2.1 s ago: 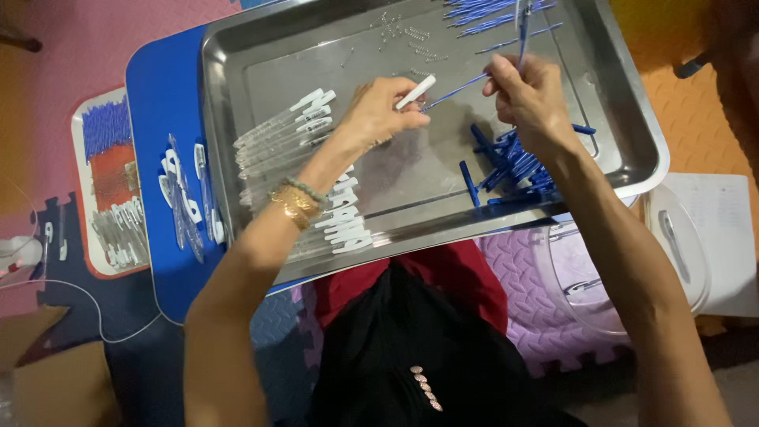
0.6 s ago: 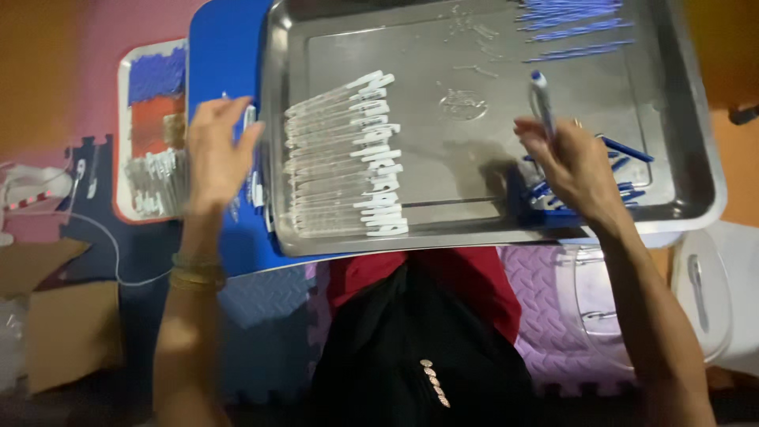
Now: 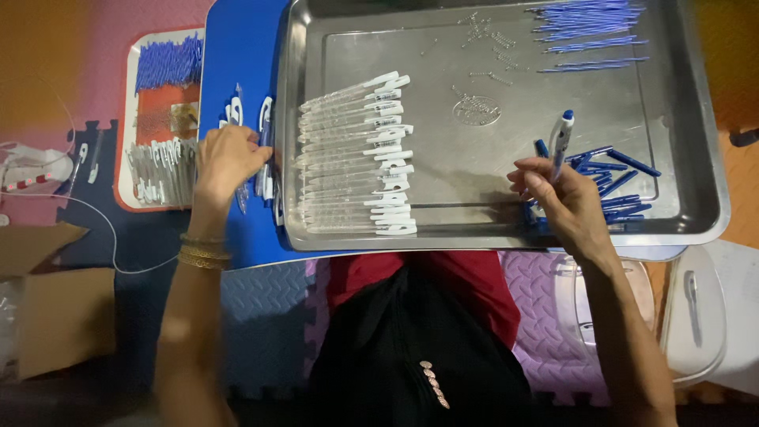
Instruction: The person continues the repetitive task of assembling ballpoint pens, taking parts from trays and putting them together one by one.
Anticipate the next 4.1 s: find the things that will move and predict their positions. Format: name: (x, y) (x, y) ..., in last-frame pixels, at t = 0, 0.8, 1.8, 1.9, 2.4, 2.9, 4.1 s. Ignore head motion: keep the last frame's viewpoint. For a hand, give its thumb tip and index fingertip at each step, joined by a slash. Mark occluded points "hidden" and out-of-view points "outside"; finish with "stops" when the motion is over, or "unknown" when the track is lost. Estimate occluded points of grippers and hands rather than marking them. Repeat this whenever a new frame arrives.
clear pen with white clip and blue button: (557, 154) (585, 186) (547, 198) (548, 198) (549, 200) (508, 261) (628, 139)
clear pen barrel with white clip: (263, 142) (361, 158) (434, 196) (435, 196) (440, 200) (439, 208) (448, 253)
dark blue pen plunger: hidden (369, 99) (450, 136) (450, 137) (448, 134) (452, 143) (587, 159)
left hand: (267, 153)/(257, 145) (369, 195)/(365, 160) (448, 211)/(447, 176) (447, 212)/(446, 181) (455, 211)/(449, 186) (454, 218)/(451, 197) (458, 259)/(469, 193)
right hand: (528, 177)/(516, 163) (528, 176)/(498, 200) (459, 186)/(471, 181) (457, 187)/(469, 183) (454, 184)/(467, 182) (469, 213)/(455, 216) (589, 153)/(587, 168)

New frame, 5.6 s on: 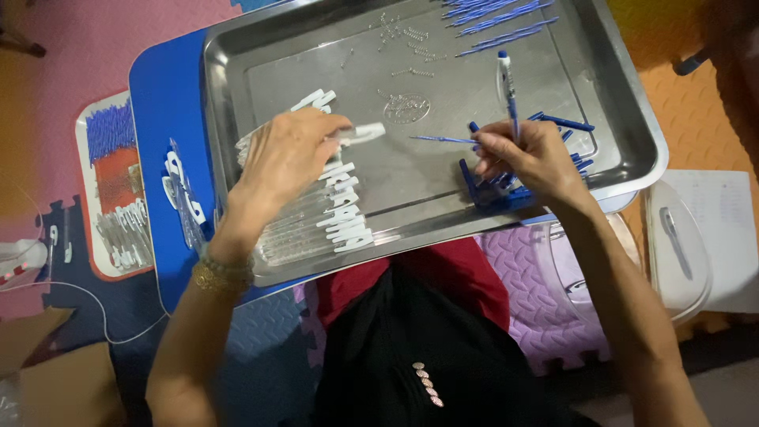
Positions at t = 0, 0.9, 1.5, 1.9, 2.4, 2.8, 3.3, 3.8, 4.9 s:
clear pen with white clip and blue button: (511, 101) (533, 25) (497, 24) (505, 52) (452, 59) (511, 60) (514, 98) (553, 138) (488, 201)
clear pen barrel with white clip: (326, 142) (377, 88) (270, 105) (283, 104) (281, 110) (273, 111) stops
thin blue ink refill: (457, 140) (499, 48) hidden hidden hidden hidden hidden hidden hidden
clear pen barrel with white clip: hidden hidden hidden hidden hidden hidden (181, 200) (278, 208) (386, 226)
dark blue pen plunger: hidden hidden hidden hidden hidden hidden hidden (252, 143) (387, 163)
left hand: (332, 145)/(347, 129) (396, 91)/(398, 82) (287, 104)/(292, 88) (296, 96)/(297, 80) (339, 92)/(336, 84) (208, 123)/(200, 108) (191, 194)/(186, 199) (281, 211)/(284, 185) (396, 226)/(401, 199)
right hand: (482, 136)/(475, 135) (533, 43)/(536, 57) (522, 36)/(514, 36) (507, 67)/(497, 61) (441, 89)/(431, 77) (488, 97)/(476, 87) (486, 127)/(472, 122) (535, 147)/(489, 160) (404, 208)/(416, 199)

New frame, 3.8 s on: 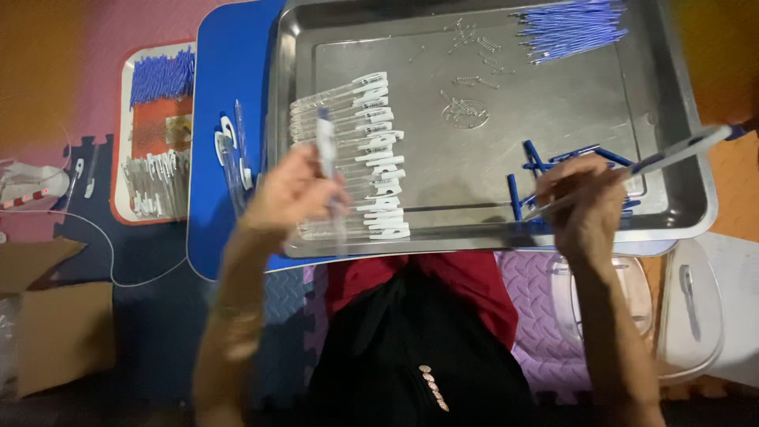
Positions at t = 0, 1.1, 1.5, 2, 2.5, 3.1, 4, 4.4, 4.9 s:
clear pen with white clip and blue button: (634, 170) (548, 219) (544, 226) (618, 193) (551, 126) (655, 124) (566, 116) (632, 73) (670, 50)
clear pen barrel with white clip: (332, 184) (437, 223) (434, 230) (436, 241) (441, 271) (442, 283) (426, 265) (417, 225) (413, 107)
dark blue pen plunger: (323, 115) (452, 162) (451, 163) (465, 177) (490, 201) (558, 179) hidden hidden hidden
thin blue ink refill: hidden hidden hidden hidden hidden (493, 218) (491, 188) (528, 135) (574, 84)
left hand: (335, 187)/(342, 163) (448, 225)/(456, 200) (443, 228)/(447, 204) (444, 238)/(455, 208) (453, 273)/(473, 213) (454, 285)/(483, 229) (440, 265)/(467, 210) (432, 227)/(467, 171) (427, 93)/(424, 104)
right hand: (615, 175)/(558, 179) (460, 209)/(473, 203) (451, 209)/(462, 204) (540, 179)/(504, 197) (516, 162)/(500, 174) (605, 143)/(590, 147) (537, 148)/(520, 156) (589, 97)/(580, 109) (641, 52)/(631, 59)

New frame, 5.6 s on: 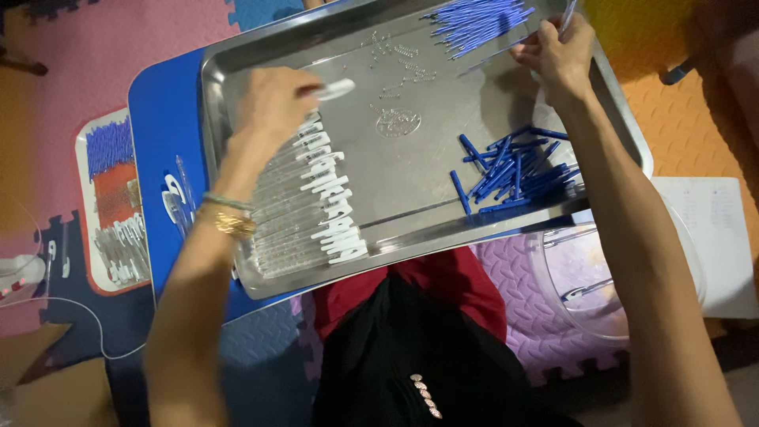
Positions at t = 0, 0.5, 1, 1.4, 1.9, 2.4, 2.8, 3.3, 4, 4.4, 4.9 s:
clear pen with white clip and blue button: (567, 17) (588, 2) (644, 93) (611, 101) (603, 116) (510, 181) (486, 198) (477, 216) (475, 218) (470, 263) (468, 157)
clear pen barrel with white clip: (302, 100) (272, 114) (266, 122) stops
clear pen barrel with white clip: (179, 237) (179, 237) (179, 237) (178, 239) (161, 238) (305, 246) (362, 252) (367, 251) (374, 251) (380, 252) (385, 265)
dark blue pen plunger: hidden hidden hidden hidden (144, 188) (301, 166) (368, 177) (369, 189) (376, 188) (382, 183) (403, 196)
left hand: (320, 99)/(329, 92) (282, 106)/(292, 97) (174, 172)/(159, 156) (189, 218)/(158, 200) (174, 227)/(150, 205) (318, 233)/(325, 199) (370, 242)/(384, 213) (383, 250)/(389, 216) (396, 251)/(393, 219) (400, 247)/(398, 219) (399, 261)/(405, 223)
right hand: (546, 27)/(543, 25) (567, 15)/(562, 8) (663, 74)/(605, 101) (611, 98)/(573, 121) (606, 123)/(558, 147) (449, 189)/(457, 192) (404, 219)/(420, 208) (391, 228)/(408, 218) (382, 234)/(400, 222) (393, 235)/(406, 247) (419, 184)/(398, 177)

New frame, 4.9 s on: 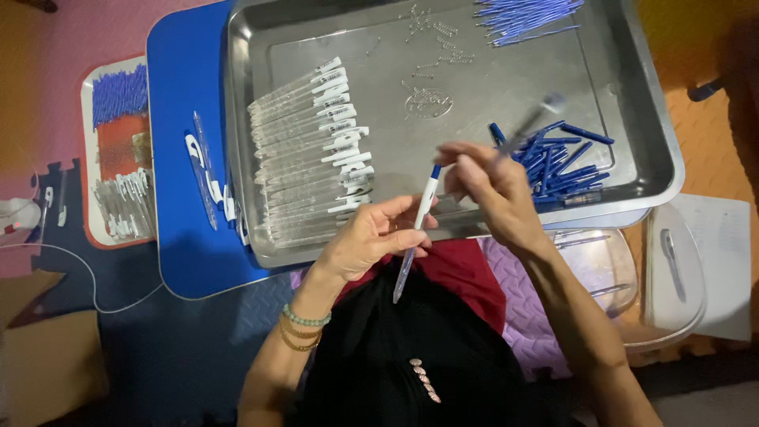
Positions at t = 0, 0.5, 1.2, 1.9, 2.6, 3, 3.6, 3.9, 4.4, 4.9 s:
clear pen with white clip and blue button: (516, 136) (496, 104) (581, 129) (467, 131) (549, 85) (600, 50) (616, 25) (622, 15) (596, 31) (539, 72)
clear pen barrel with white clip: (415, 238) (420, 271) (393, 239) (396, 223) (384, 232) (376, 138) (393, 108) (341, 63) (291, 71) (302, 72)
dark blue pen plunger: (435, 172) (459, 170) hidden hidden hidden hidden hidden hidden hidden hidden
thin blue ink refill: hidden hidden hidden (436, 165) (474, 141) (511, 95) (560, 42) (544, 48) stops
left hand: (425, 238)/(432, 201) (433, 271)/(448, 202) (407, 219)/(425, 185) (409, 198)/(414, 160) (398, 222)/(412, 192) (389, 138)/(383, 146) (410, 110)/(406, 106) (354, 64)/(370, 56) (296, 70)/(314, 70) (333, 66)/(338, 60)
right hand: (460, 159)/(436, 151) (481, 128)/(468, 138) (570, 147)/(571, 143) (435, 154)/(424, 166) (513, 92)/(496, 107) (556, 62)/(542, 74) (617, 18)/(598, 19) (594, 20)/(578, 38) (569, 51)/(567, 47) (516, 88)/(506, 82)

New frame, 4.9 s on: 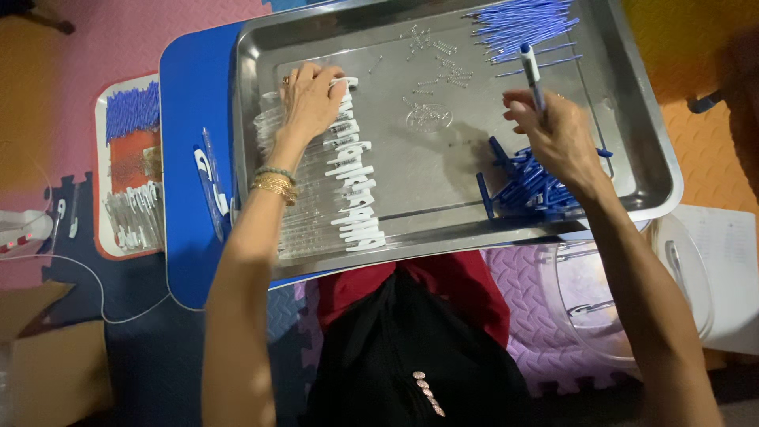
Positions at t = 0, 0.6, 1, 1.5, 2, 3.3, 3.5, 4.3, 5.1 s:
clear pen with white clip and blue button: (536, 89) (545, 110) (468, 127) (370, 130) (365, 135) (485, 191) (486, 193) (472, 239) (523, 83)
clear pen barrel with white clip: (209, 193) (209, 193) (209, 193) (217, 192) (190, 190) (384, 208) (385, 209) (393, 212) (408, 256)
dark blue pen plunger: hidden hidden hidden hidden hidden (389, 146) (392, 147) (403, 142) (458, 169)
left hand: (338, 83)/(343, 78) (314, 99)/(302, 68) (202, 187)/(176, 170) (218, 174)/(200, 165) (191, 183)/(186, 175) (398, 212)/(398, 182) (402, 213)/(402, 181) (408, 208)/(408, 185) (420, 257)/(433, 195)
right hand: (515, 104)/(505, 99) (518, 127)/(506, 121) (445, 155)/(433, 142) (359, 155)/(372, 159) (363, 160)/(371, 166) (407, 193)/(416, 187) (409, 195)/(417, 188) (422, 203)/(417, 202) (491, 117)/(477, 128)

